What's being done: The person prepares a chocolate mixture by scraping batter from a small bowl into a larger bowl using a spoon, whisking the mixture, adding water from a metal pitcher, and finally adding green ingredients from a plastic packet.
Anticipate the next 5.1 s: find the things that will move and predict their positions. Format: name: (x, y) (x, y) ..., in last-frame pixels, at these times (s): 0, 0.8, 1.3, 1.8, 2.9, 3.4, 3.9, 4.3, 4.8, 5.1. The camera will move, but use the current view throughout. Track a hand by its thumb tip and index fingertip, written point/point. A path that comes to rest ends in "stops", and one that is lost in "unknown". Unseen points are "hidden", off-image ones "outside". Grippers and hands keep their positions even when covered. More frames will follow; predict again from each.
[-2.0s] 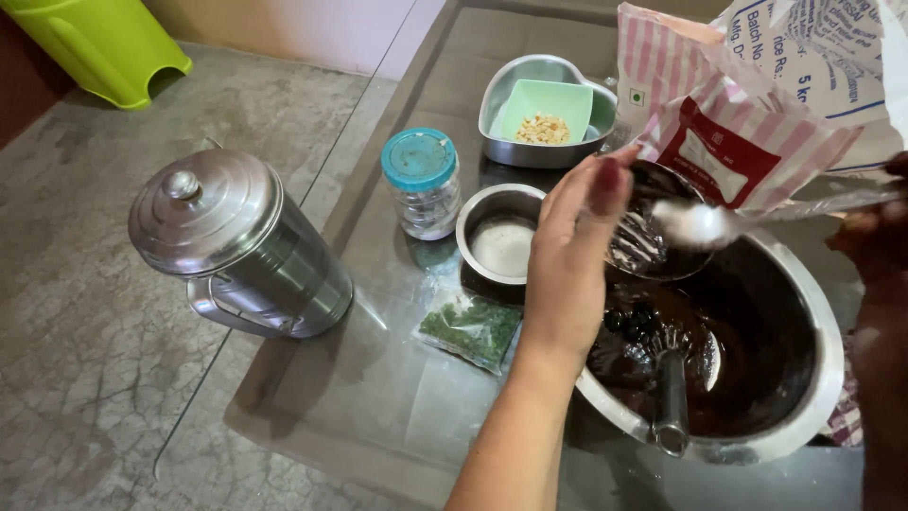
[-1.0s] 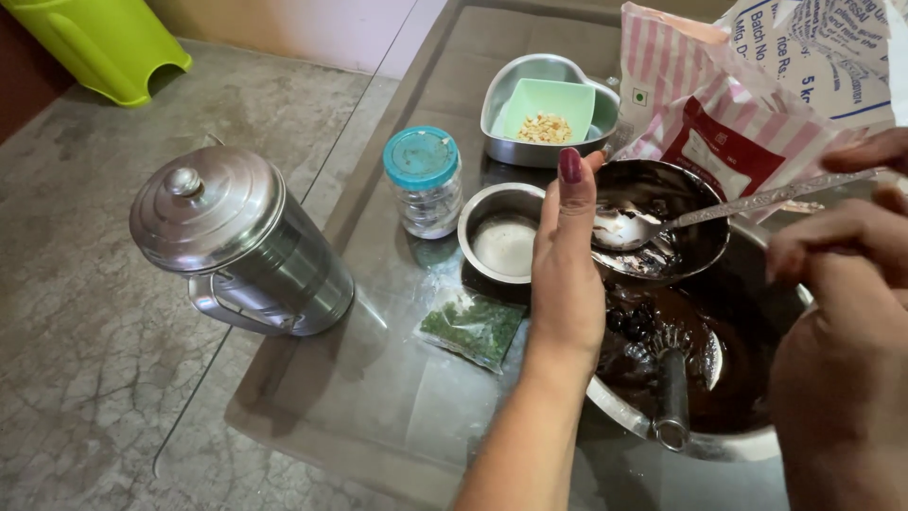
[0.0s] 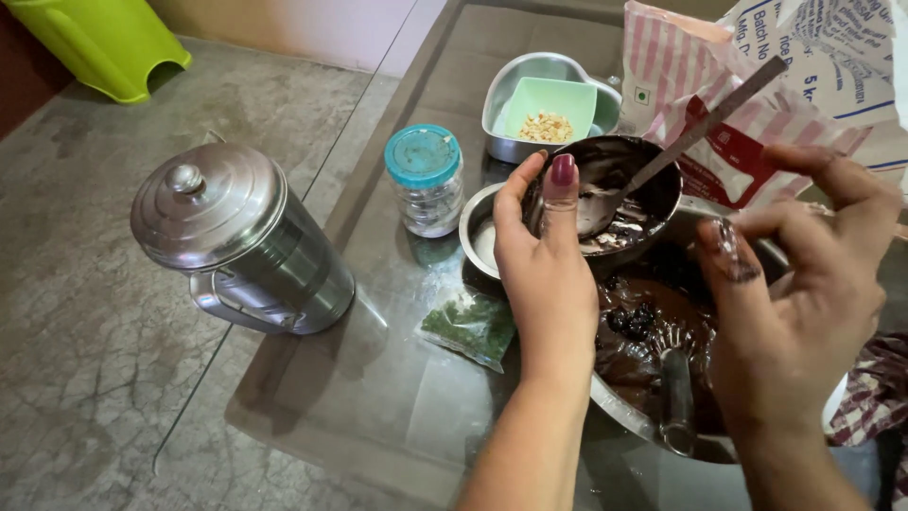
small chocolate-coated steel bowl: (607, 199) (867, 206) outside outside (823, 287) (823, 287) (823, 287) hidden hidden hidden
steel spoon: (672, 150) outside outside outside (866, 295) (866, 295) (866, 295) hidden hidden hidden
steel whisk: (675, 386) (675, 386) (675, 386) (675, 386) (675, 386) (675, 386) (649, 316) (714, 276) (763, 300) (705, 291)
large steel mixing pot of chocolate batter: (695, 334) (695, 334) (695, 334) (695, 334) (695, 334) (695, 334) (678, 324) (683, 331) (694, 338) (692, 339)
left hand: (562, 166)/(546, 159) (825, 213)/(734, 156) outside outside (867, 297)/(836, 225) (680, 238)/(654, 189) (576, 252)/(545, 223) (602, 250)/(597, 236) (594, 259)/(587, 247) (595, 255)/(589, 247)
right hand: (709, 222)/(717, 221) (859, 235)/(880, 179) outside outside (844, 315)/(854, 315) (796, 329)/(739, 255) (655, 336)/(639, 315) (702, 266)/(684, 264) (764, 275)/(747, 283) (669, 281)/(646, 292)

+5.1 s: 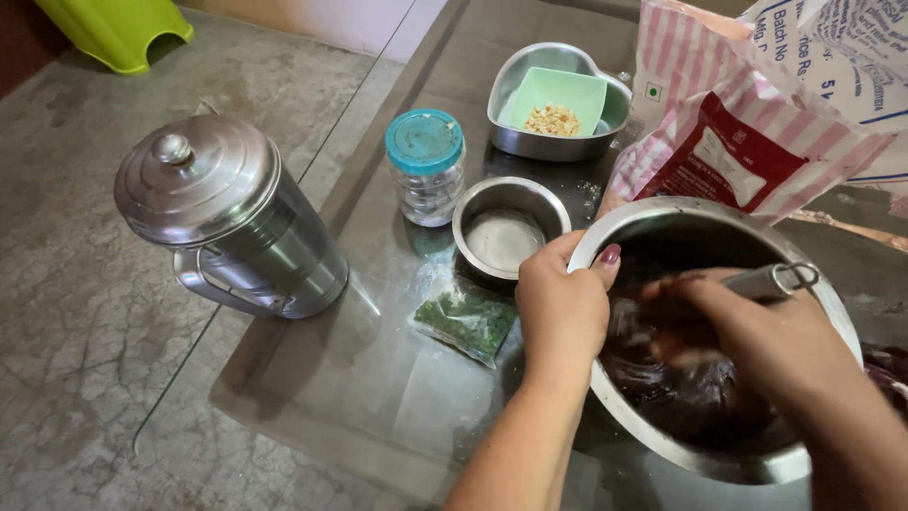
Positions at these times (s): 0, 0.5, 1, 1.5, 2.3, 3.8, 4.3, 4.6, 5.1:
steel whisk: (724, 291) (791, 276) (747, 321) (785, 274) (814, 344) (715, 282) (790, 307) (706, 282) (808, 325)
large steel mixing pot of chocolate batter: (714, 338) (713, 334) (715, 335) (714, 336) (707, 320) (719, 322) (717, 318) (717, 327) (720, 326)
left hand: (615, 248)/(609, 240) (616, 256)/(608, 245) (613, 255)/(603, 239) (614, 260)/(605, 244) (594, 255)/(588, 247) (603, 256)/(600, 246) (597, 257)/(592, 243) (599, 258)/(596, 244) (601, 259)/(595, 254)
right hand: (689, 279)/(664, 290) (776, 270)/(769, 280) (713, 324)/(702, 335) (765, 273)/(772, 264) (782, 320)/(762, 330) (681, 265)/(654, 265) (767, 282)/(748, 288) (674, 271)/(644, 271) (758, 314)/(746, 323)

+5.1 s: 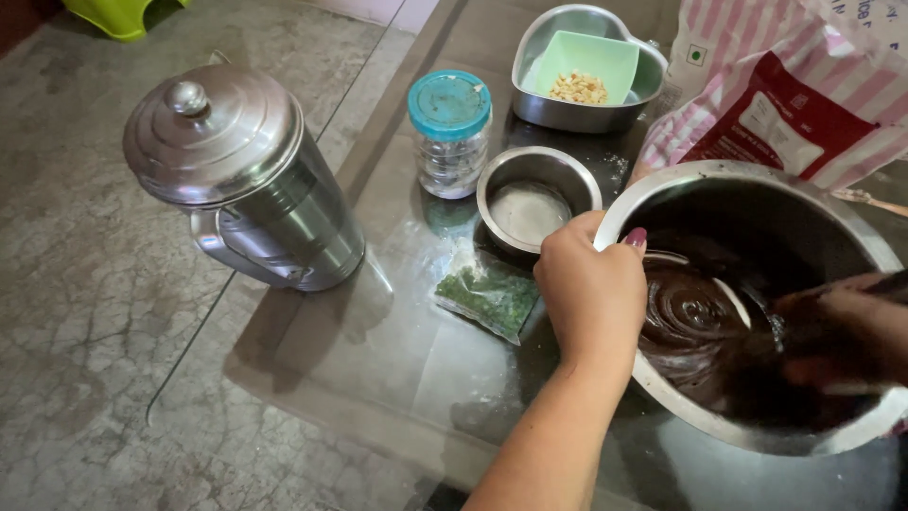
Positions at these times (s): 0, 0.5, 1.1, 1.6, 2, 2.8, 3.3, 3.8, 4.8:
steel whisk: (844, 307) (770, 253) (764, 266) (813, 274) (788, 259) (735, 270) (723, 270) (710, 277) (721, 276)
large steel mixing pot of chocolate batter: (755, 307) (765, 313) (757, 309) (757, 307) (759, 303) (723, 301) stops
left hand: (637, 233)/(630, 228) (653, 230)/(641, 224) (638, 232)/(634, 220) (639, 233)/(636, 221) (655, 222)/(633, 203) (440, 162)/(386, 100) (338, 137)/(265, 88) (291, 111)/(113, 72) (515, 222)/(494, 188)
right hand: (791, 295)/(776, 305) (728, 232)/(699, 233) (730, 253)/(702, 253) (786, 325)/(767, 289) (764, 271)/(744, 264) (709, 256)/(687, 268) (703, 255)/(683, 269) (684, 267)/(661, 270) (688, 262)/(662, 276)

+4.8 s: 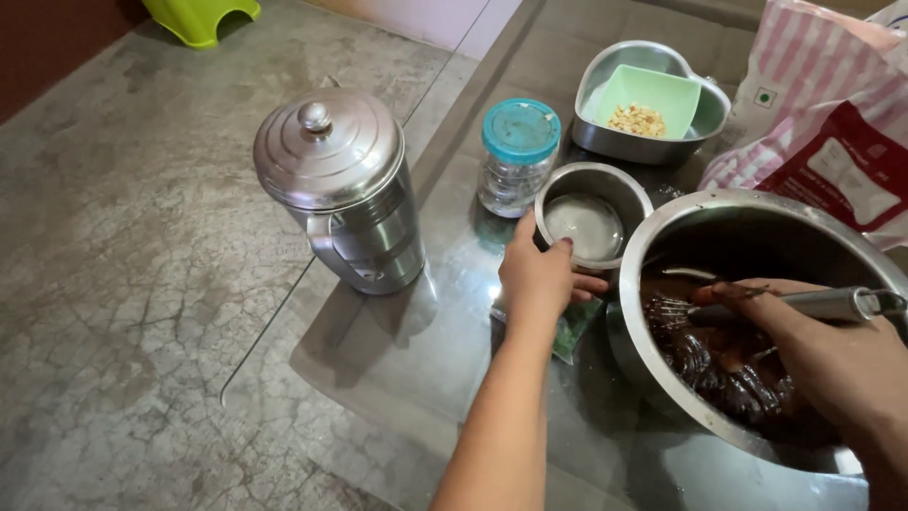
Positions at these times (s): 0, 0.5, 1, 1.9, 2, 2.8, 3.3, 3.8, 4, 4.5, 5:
steel whisk: (773, 307) (771, 306) (767, 312) (798, 304) (797, 305) (803, 307) (803, 306) (804, 305) (804, 305) (818, 304) (819, 292)
small steel cup with flat rim: (592, 217) (611, 149) (706, 136) (811, 159) (813, 159) (607, 143) (607, 172) (596, 209) stops
left hand: (565, 238)/(544, 204) (578, 186)/(539, 134) (641, 186)/(619, 105) (691, 205)/(733, 133) (688, 212)/(748, 136) (583, 184)/(552, 146) (588, 202)/(567, 175) (588, 228)/(534, 205) (586, 237)/(533, 214) (591, 232)/(512, 215) (673, 271)/(658, 246)
right hand: (740, 291)/(710, 302) (749, 297)/(723, 305) (741, 296)/(717, 304) (772, 298)/(755, 304) (773, 303)/(759, 306) (771, 291)/(744, 299) (771, 295)/(737, 306) (769, 291)/(741, 301) (774, 297)/(743, 310) (792, 292)/(756, 304) (780, 269)/(754, 253)

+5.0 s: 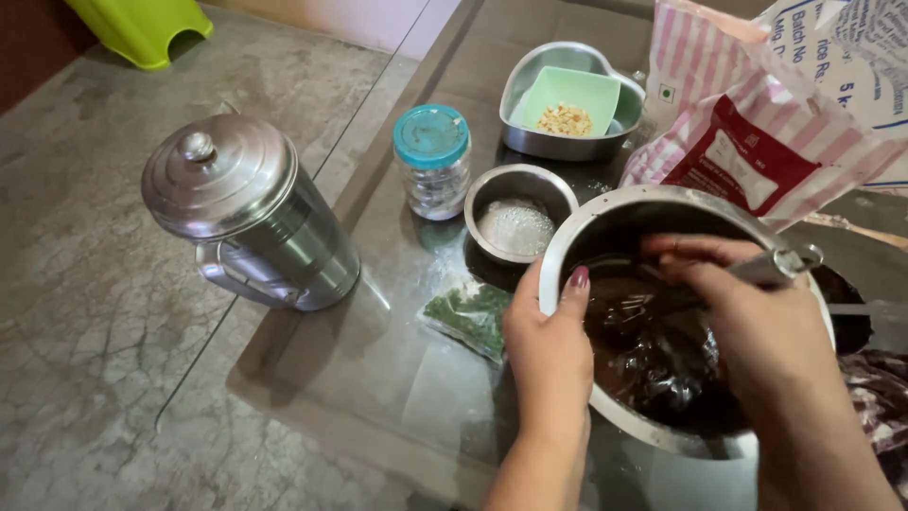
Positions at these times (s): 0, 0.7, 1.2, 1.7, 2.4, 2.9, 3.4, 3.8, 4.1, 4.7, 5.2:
steel whisk: (717, 282) (752, 242) (681, 354) (742, 297) (705, 242) (719, 269) (716, 283) (746, 250) (817, 339) (718, 255) (697, 291)
large steel mixing pot of chocolate batter: (687, 321) (690, 344) (683, 337) (692, 340) (690, 352) (697, 356) (706, 359) (709, 365) (701, 352) (709, 354) (705, 344)
left hand: (583, 271)/(572, 248) (584, 286)/(587, 277) (581, 275)/(587, 261) (601, 275)/(600, 267) (596, 277)/(598, 273) (602, 281)/(602, 273) (598, 285)/(600, 271) (616, 284)/(612, 270) (599, 278)/(599, 270) (607, 274)/(601, 271) (597, 267)/(594, 253)
right hand: (681, 263)/(661, 249) (726, 191)/(726, 210) (657, 352)/(653, 344) (717, 300)/(719, 289) (673, 249)/(671, 251) (684, 292)/(669, 285) (683, 301)/(670, 300) (695, 275)/(691, 281) (761, 354)/(761, 347) (685, 271)/(684, 284) (691, 328)/(692, 317)

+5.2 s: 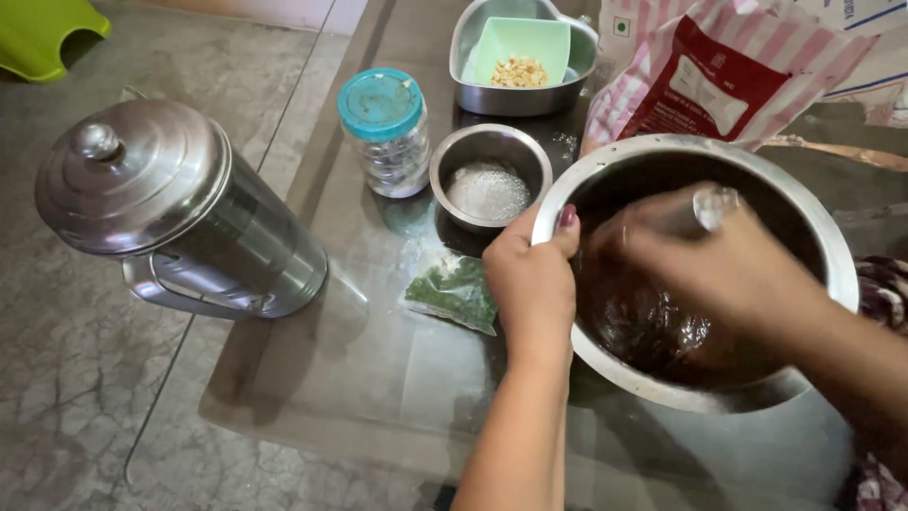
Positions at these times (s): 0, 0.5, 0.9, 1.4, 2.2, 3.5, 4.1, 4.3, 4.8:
steel whisk: (674, 223) (704, 265) (669, 215) (691, 245) (710, 260) (739, 307) (739, 307) (721, 305) (693, 288)
left hand: (573, 214)/(567, 200) (573, 205)/(569, 198) (579, 210)/(576, 206) (581, 205)/(579, 212) (599, 204)/(596, 183) (596, 208)/(593, 181) (593, 207)/(593, 181) stops
right hand: (674, 261)/(672, 250) (679, 292)/(667, 280) (650, 239)/(641, 233) (674, 281)/(655, 272) (738, 213)/(717, 185) (705, 273)/(681, 247) (732, 251)/(707, 251) (725, 270)/(752, 267) (747, 309)/(688, 267)

